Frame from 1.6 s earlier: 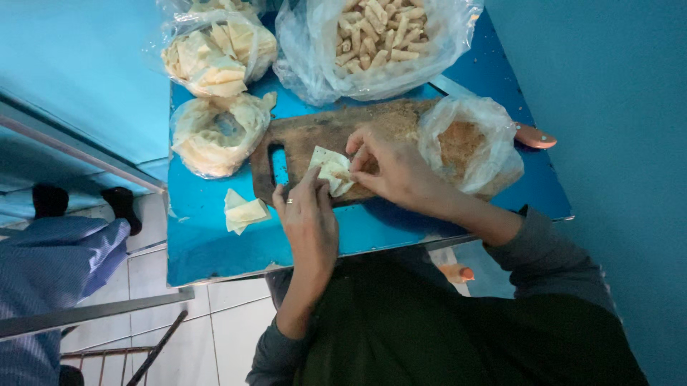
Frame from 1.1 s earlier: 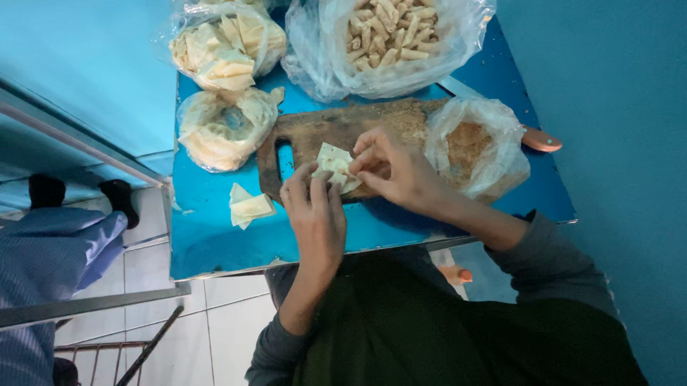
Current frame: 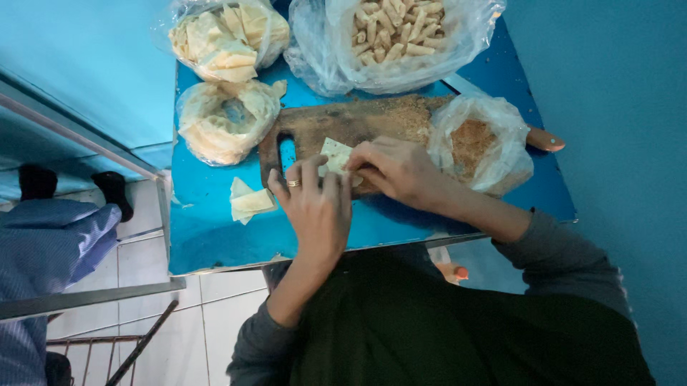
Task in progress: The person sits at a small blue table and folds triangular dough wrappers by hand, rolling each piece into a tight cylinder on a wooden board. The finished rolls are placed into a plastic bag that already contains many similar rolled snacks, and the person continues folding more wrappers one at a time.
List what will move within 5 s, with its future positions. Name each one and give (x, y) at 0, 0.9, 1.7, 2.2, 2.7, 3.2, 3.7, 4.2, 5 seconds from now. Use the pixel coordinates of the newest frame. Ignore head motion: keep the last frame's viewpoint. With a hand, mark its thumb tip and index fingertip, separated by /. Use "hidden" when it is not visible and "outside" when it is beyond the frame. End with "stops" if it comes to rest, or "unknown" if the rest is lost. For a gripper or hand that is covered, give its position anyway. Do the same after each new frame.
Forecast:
left hand: (347, 177)/(336, 182) (348, 184)/(337, 181) (339, 181)/(332, 176) (333, 171)/(327, 164) (330, 173)/(327, 166) (326, 169)/(322, 164) (325, 165)/(323, 157) (319, 166)/(322, 153) (320, 171)/(305, 160)
right hand: (357, 176)/(354, 162) (363, 185)/(352, 167) (352, 167)/(348, 146) (353, 170)/(344, 161) (344, 163)/(345, 154) (341, 161)/(345, 150) (341, 169)/(339, 159) (339, 161)/(339, 146) (321, 129)/(325, 116)

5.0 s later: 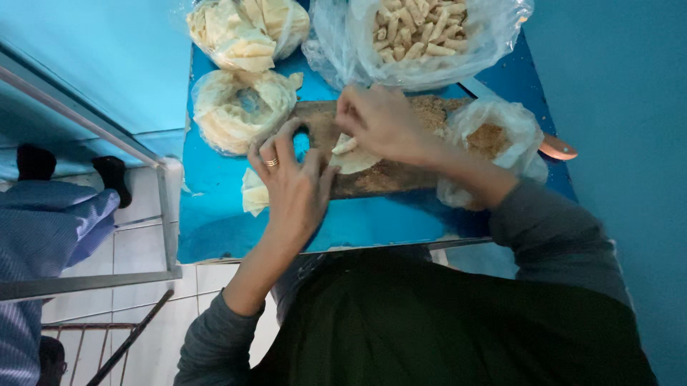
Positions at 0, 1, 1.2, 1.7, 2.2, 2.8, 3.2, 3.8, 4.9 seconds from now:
triangular dough wrapper: (346, 145) (451, 5) (417, 38) hidden hidden hidden hidden (409, 157) (352, 168)
large plastic bag of rolled snacks: (425, 33) (425, 33) (425, 33) (425, 33) outside outside outside (435, 17) (435, 17)
left hand: (335, 170)/(321, 158) (336, 167)/(324, 160) (337, 166)/(322, 161) (363, 121)/(351, 108) (376, 99)/(394, 67) (382, 117)/(383, 102) (380, 117)/(386, 97) (333, 156)/(336, 140) (319, 131)/(319, 114)
right hand: (339, 127)/(343, 114) (464, 13)/outside (502, 130)/(490, 112) (407, 50)/(413, 24) (412, 69)/(416, 23) (397, 78)/(417, 54) (406, 70)/(410, 59) (422, 167)/(425, 158) (363, 180)/(368, 169)

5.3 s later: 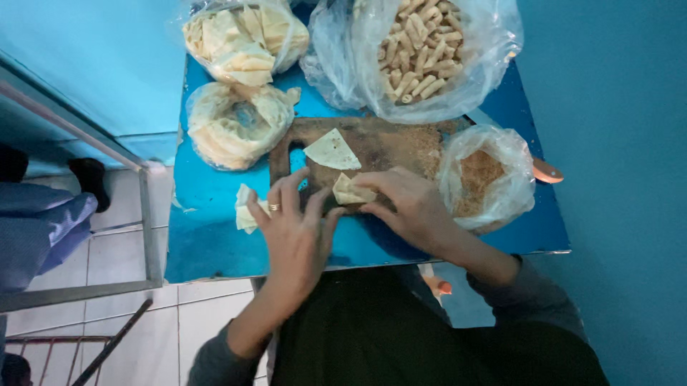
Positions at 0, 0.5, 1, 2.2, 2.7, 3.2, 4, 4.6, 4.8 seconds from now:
triangular dough wrapper: (351, 191) (344, 192) (350, 191) (336, 196) (336, 196) (343, 195) (344, 191) stops
left hand: (341, 214)/(327, 193) (336, 220)/(333, 207) (340, 217)/(351, 191) (329, 228)/(335, 202) (335, 234)/(336, 209) (338, 228)/(341, 207) (331, 213)/(334, 194) (335, 220)/(338, 195) (343, 219)/(339, 197)
right hand: (365, 208)/(360, 178) (402, 195)/(400, 174) (468, 194)/(469, 177) (351, 195)/(353, 175) (356, 194)/(353, 182) (363, 190)/(363, 174) (362, 192)/(361, 174) (359, 193)/(357, 183) (357, 198)/(354, 187)

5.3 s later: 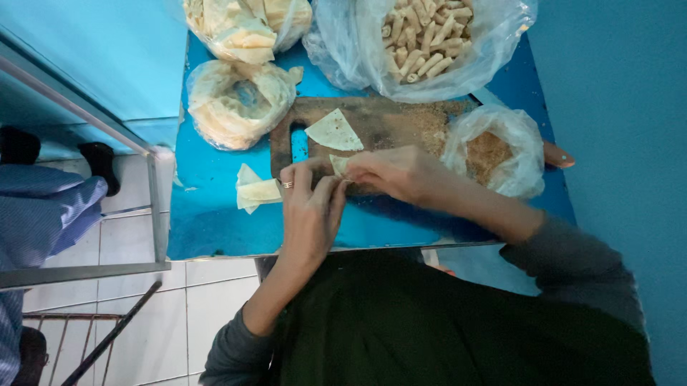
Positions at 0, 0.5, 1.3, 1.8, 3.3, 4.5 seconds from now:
left hand: (343, 186)/(338, 178) (337, 184)/(333, 176) (335, 181)/(333, 171) (332, 194)/(334, 178) (328, 191)/(331, 169) (327, 185)/(331, 167)
right hand: (358, 186)/(351, 167) (354, 181)/(351, 165) (349, 182)/(348, 171) (352, 172)/(354, 158) (282, 99)/(273, 109) (344, 180)/(338, 161)

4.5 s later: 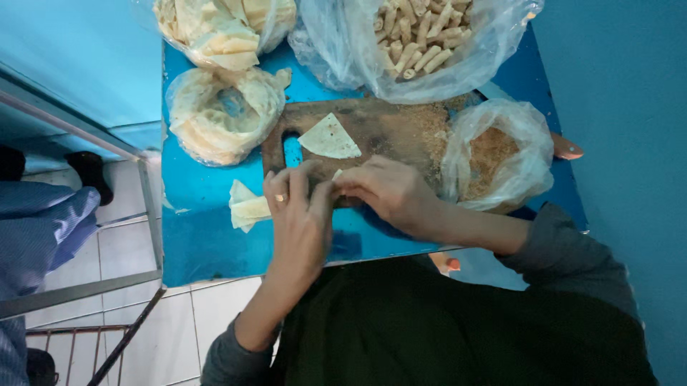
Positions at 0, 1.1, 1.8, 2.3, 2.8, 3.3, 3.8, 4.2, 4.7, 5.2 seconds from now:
triangular dough wrapper: (338, 178) (339, 177) (338, 172) (333, 175) (367, 194) hidden hidden hidden hidden hidden
triangular dough wrapper: (330, 138) (330, 138) (330, 138) (330, 138) (330, 138) (330, 138) (342, 138) (334, 161) (322, 164) (322, 164)
left hand: (330, 200)/(333, 180) (331, 183)/(327, 178) (297, 176)/(298, 161) (301, 194)/(302, 182) (349, 196)/(347, 182) (299, 161)/(299, 136) (323, 162)/(320, 145) (322, 192)/(319, 170) (304, 176)/(290, 174) (305, 172)/(294, 170)
right hand: (348, 194)/(341, 175) (346, 189)/(346, 179) (345, 168)/(343, 159) (341, 178)/(330, 161) (368, 183)/(348, 158) (449, 39)/outside (482, 177)/(487, 158) (475, 195)/(481, 180) (470, 158)/(485, 140) (327, 172)/(326, 160)

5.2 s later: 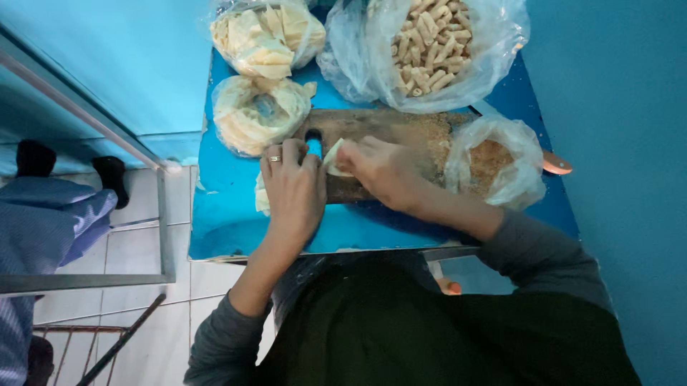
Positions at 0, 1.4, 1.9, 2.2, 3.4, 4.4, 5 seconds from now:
left hand: (325, 167)/(316, 165) (325, 174)/(319, 168) (321, 173)/(317, 169) (320, 174)/(315, 169) (320, 170)/(313, 165) (319, 173)/(314, 169) (324, 176)/(333, 166)
right hand: (345, 169)/(345, 157) (475, 193)/(479, 176) (347, 166)/(346, 153) (342, 162)/(342, 149) (348, 145)/(328, 143) (369, 159)/(362, 144) (362, 166)/(367, 155)

